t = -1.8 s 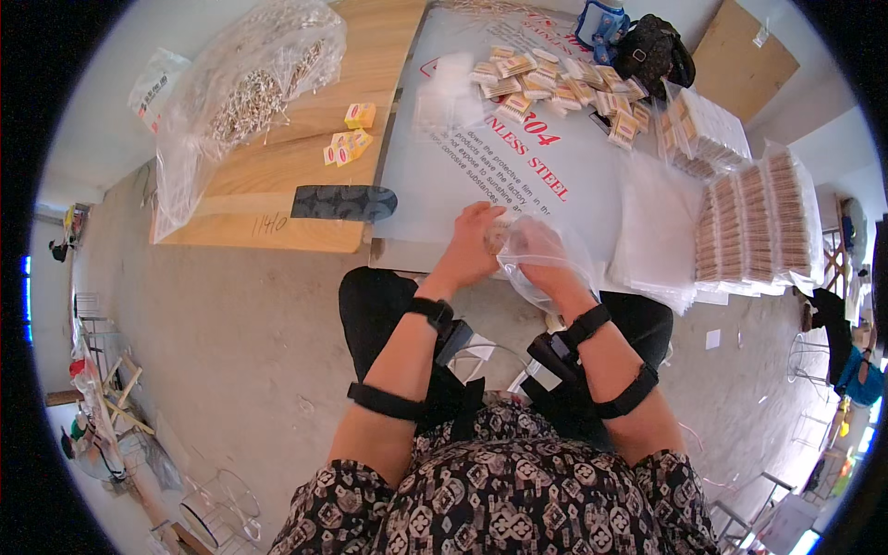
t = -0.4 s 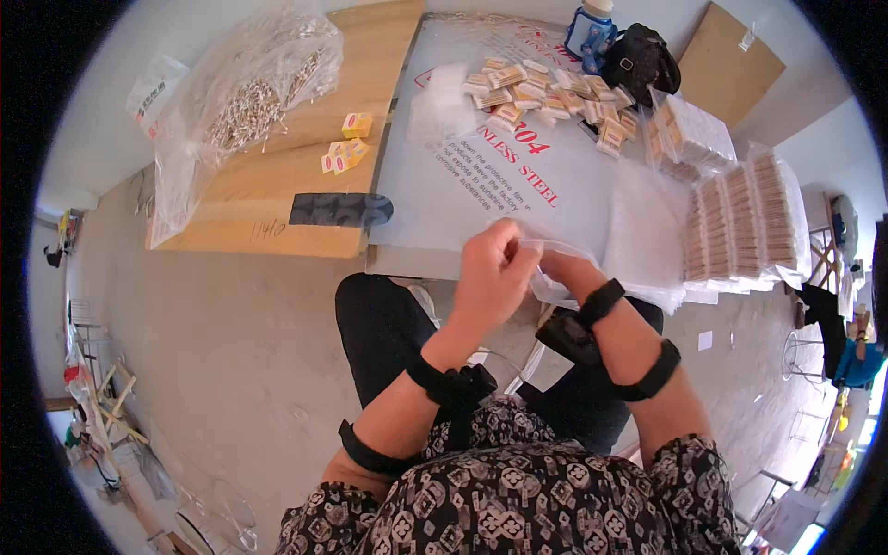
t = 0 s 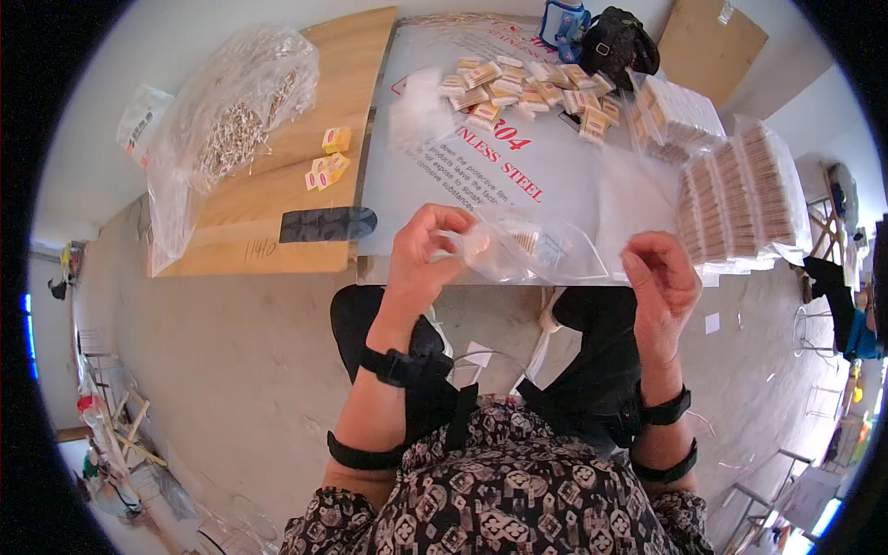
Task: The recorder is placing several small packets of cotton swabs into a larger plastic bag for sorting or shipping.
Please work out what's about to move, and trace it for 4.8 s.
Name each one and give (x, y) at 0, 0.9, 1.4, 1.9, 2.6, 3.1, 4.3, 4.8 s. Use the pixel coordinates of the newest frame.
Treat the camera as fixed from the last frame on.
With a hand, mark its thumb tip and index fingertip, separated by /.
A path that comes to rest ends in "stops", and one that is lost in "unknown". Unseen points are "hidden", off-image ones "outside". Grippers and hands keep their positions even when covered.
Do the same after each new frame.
large clear zip bag: (530, 253) (533, 245) (540, 238) (487, 244) (539, 242) stops
cotton swab packet: (594, 125) (594, 125) (594, 125) (594, 125) (594, 125) (594, 130) (631, 169) (624, 249)
cotton swab packet: hidden hidden hidden hidden hidden (570, 122) (565, 158) (543, 250)
left hand: (466, 256)/(462, 227) (507, 272)/(511, 269) (522, 231)/(532, 237) (499, 257)/(499, 241) (502, 201)/(510, 207) (461, 201)/(463, 208) (574, 184)/(573, 178) (544, 230)/(552, 226)
right hand: (617, 269)/(622, 238) (556, 260)/(565, 263) (550, 258)/(554, 259) (518, 266)/(526, 223) (552, 221)/(552, 184) (579, 130)/(588, 128) (610, 190)/(601, 153) (620, 245)/(642, 200)

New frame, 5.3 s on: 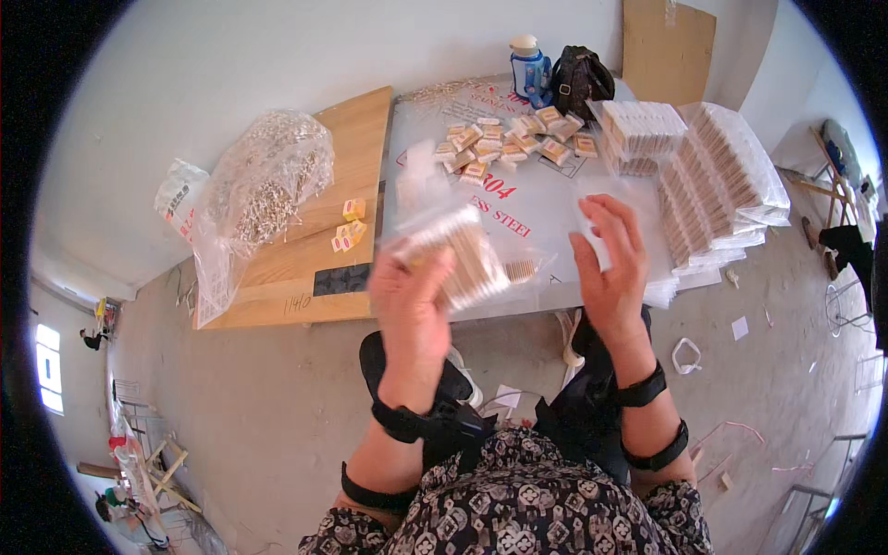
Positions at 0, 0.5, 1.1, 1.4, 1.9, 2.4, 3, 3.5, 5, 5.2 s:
large clear zip bag: (524, 271) (524, 271) (524, 271) (524, 271) (524, 271) (501, 278) (509, 278) (501, 278) (514, 270) (516, 269)
cotton swab packet: (465, 258) (485, 287) (493, 268) (514, 283) (461, 284) hidden hidden hidden (505, 272) (507, 270)
cotton swab packet: (437, 257) (462, 283) (460, 274) (461, 293) (450, 293) hidden hidden hidden hidden hidden
left hand: (447, 252)/(430, 226) (487, 286)/(467, 258) (475, 266)/(471, 255) (475, 280)/(469, 263) (479, 292)/(465, 261) (505, 281)/(509, 267) (518, 281)/(509, 273) (500, 267)/(495, 258) (469, 274)/(463, 265) (484, 274)/(477, 263)
right hand: (571, 245)/(575, 211) (537, 282)/(529, 244) (495, 318)/(510, 262) (523, 306)/(520, 276) (550, 249)/(558, 232) (518, 253)/(525, 255) (541, 296)/(536, 244) (531, 304)/(529, 251) (563, 259)/(556, 224) (518, 270)/(517, 265)

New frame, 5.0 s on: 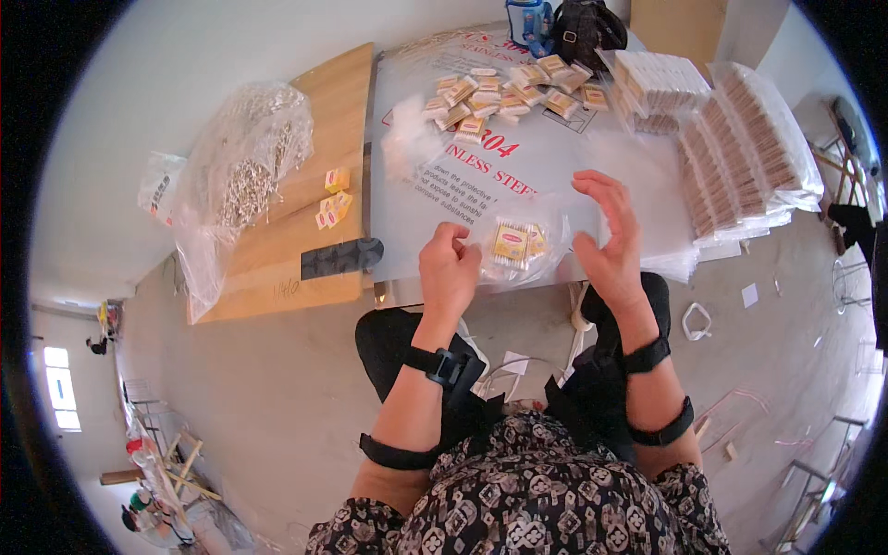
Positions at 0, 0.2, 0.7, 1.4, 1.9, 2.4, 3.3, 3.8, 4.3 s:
large clear zip bag: (522, 241) (523, 243) (545, 237) (526, 253) (535, 261) (531, 254) (520, 262) (510, 251) (502, 255)
left hand: (470, 247)/(463, 237) (487, 247)/(478, 235) (494, 224)/(493, 208) (468, 249)/(466, 213) (494, 265)/(496, 222) (503, 262)/(493, 219) (493, 266)/(485, 230) (514, 290)/(544, 266) (520, 255)/(519, 247)
right hand: (579, 232)/(572, 192) (527, 246)/(526, 239) (523, 252)/(520, 221) (496, 269)/(489, 250) (505, 268)/(501, 246) (502, 263)/(499, 240) (559, 278)/(552, 262) (566, 237)/(568, 223) (531, 249)/(530, 241)

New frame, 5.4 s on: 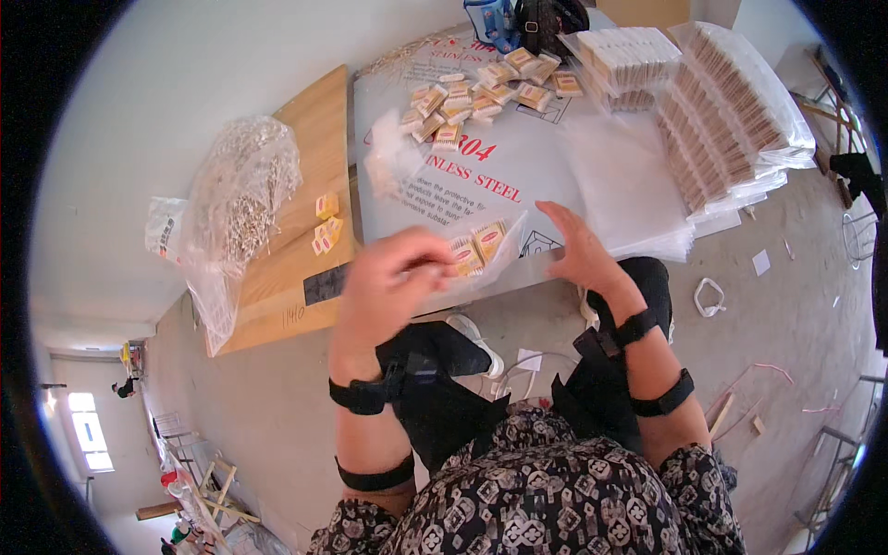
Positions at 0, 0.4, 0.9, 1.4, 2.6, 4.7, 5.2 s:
large clear zip bag: (469, 258) (463, 252) (462, 239) (479, 244) stops
cotton swab packet: hidden hidden hidden hidden (457, 111) (392, 263) (446, 283)
cotton swab packet: hidden hidden hidden hidden (489, 163) (511, 210) (500, 248)
left hand: (430, 279)/(443, 261) (486, 301)/(452, 249) (487, 280)/(460, 233) (414, 179)/(403, 150) (460, 148)/(460, 119) (368, 258)/(380, 226) (437, 281)/(433, 262)
right hand: (550, 266)/(541, 204) (512, 270)/(501, 218) (507, 268)/(503, 222) (544, 235)/(535, 210) (546, 237)/(541, 215) (533, 252)/(522, 233) (502, 303)/(505, 268)

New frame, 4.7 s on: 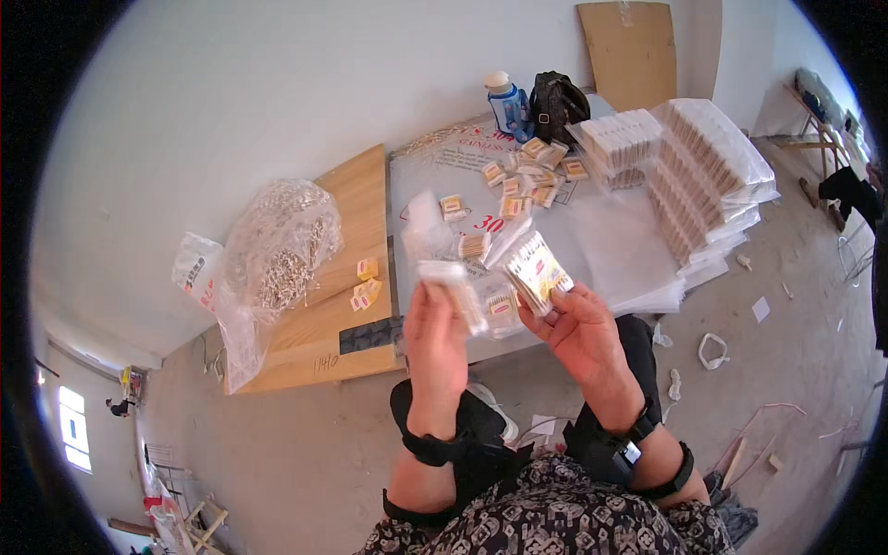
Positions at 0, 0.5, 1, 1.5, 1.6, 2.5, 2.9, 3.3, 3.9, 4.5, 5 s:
large clear zip bag: (497, 294) (497, 294) (497, 294) (497, 294) (498, 296) (504, 311) (487, 323) (497, 330) (502, 328) (512, 328) (525, 328)
cotton swab packet: (452, 296) (492, 312) (456, 300) (472, 308) (492, 318) (502, 306) hidden hidden hidden hidden (504, 314)
cotton swab packet: (536, 271) (526, 302) (533, 308) (547, 299) (538, 303) hidden hidden hidden hidden hidden hidden
left hand: (436, 288)/(444, 268) (487, 308)/(482, 297) (456, 305)/(435, 289) (470, 319)/(456, 309) (501, 329)/(486, 312) (497, 331)/(495, 314) (523, 311)/(514, 310) (522, 315)/(521, 302) (521, 310)/(522, 307) (497, 328)/(493, 316) (475, 318)/(466, 299)
right hand: (556, 293)/(547, 280) (531, 335)/(533, 309) (553, 311)/(532, 304) (547, 318)/(540, 305) (540, 321)/(534, 308) (537, 275)/(546, 276) (513, 296)/(514, 303) (539, 336)/(533, 284) (545, 325)/(542, 293) (543, 320)/(539, 294) (569, 305)/(564, 284)

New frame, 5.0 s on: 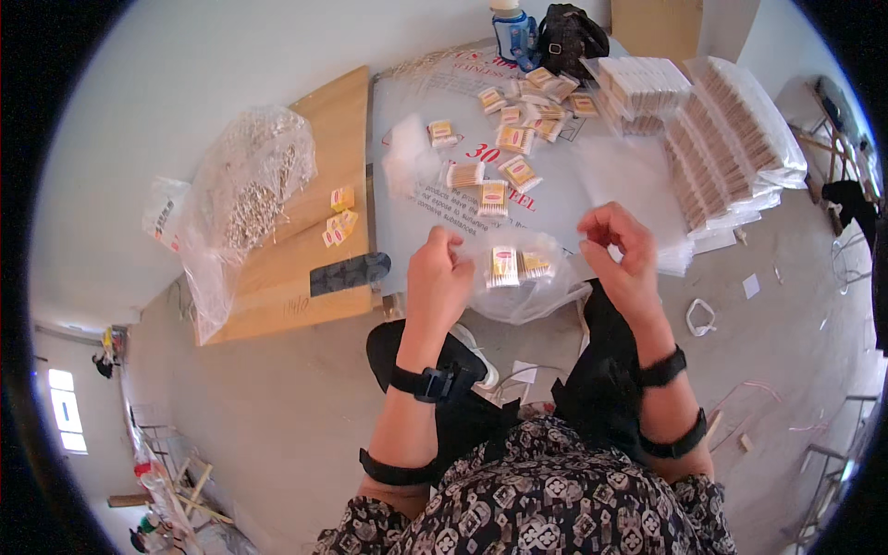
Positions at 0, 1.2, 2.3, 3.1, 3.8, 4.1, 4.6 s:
large clear zip bag: (519, 275) (531, 264) (529, 260) (537, 262) stops
cotton swab packet: (465, 175) (465, 175) (457, 205) (454, 253) (477, 327) (491, 330) (508, 338)
cotton swab packet: (493, 197) (493, 197) (474, 205) (456, 267) (454, 317) (441, 327) (467, 348)
left hand: (464, 261)/(454, 239) (459, 219)/(457, 215) (471, 229)/(476, 203) (459, 268)/(457, 242) (429, 318)/(450, 280) (437, 332)/(441, 311) (441, 340)/(441, 315)
right hand: (577, 256)/(575, 232) (535, 277)/(526, 268) (592, 286)/(592, 279) (505, 361)/(506, 367) (473, 342)/(475, 317) (487, 342)/(479, 332) (507, 353)/(501, 327)

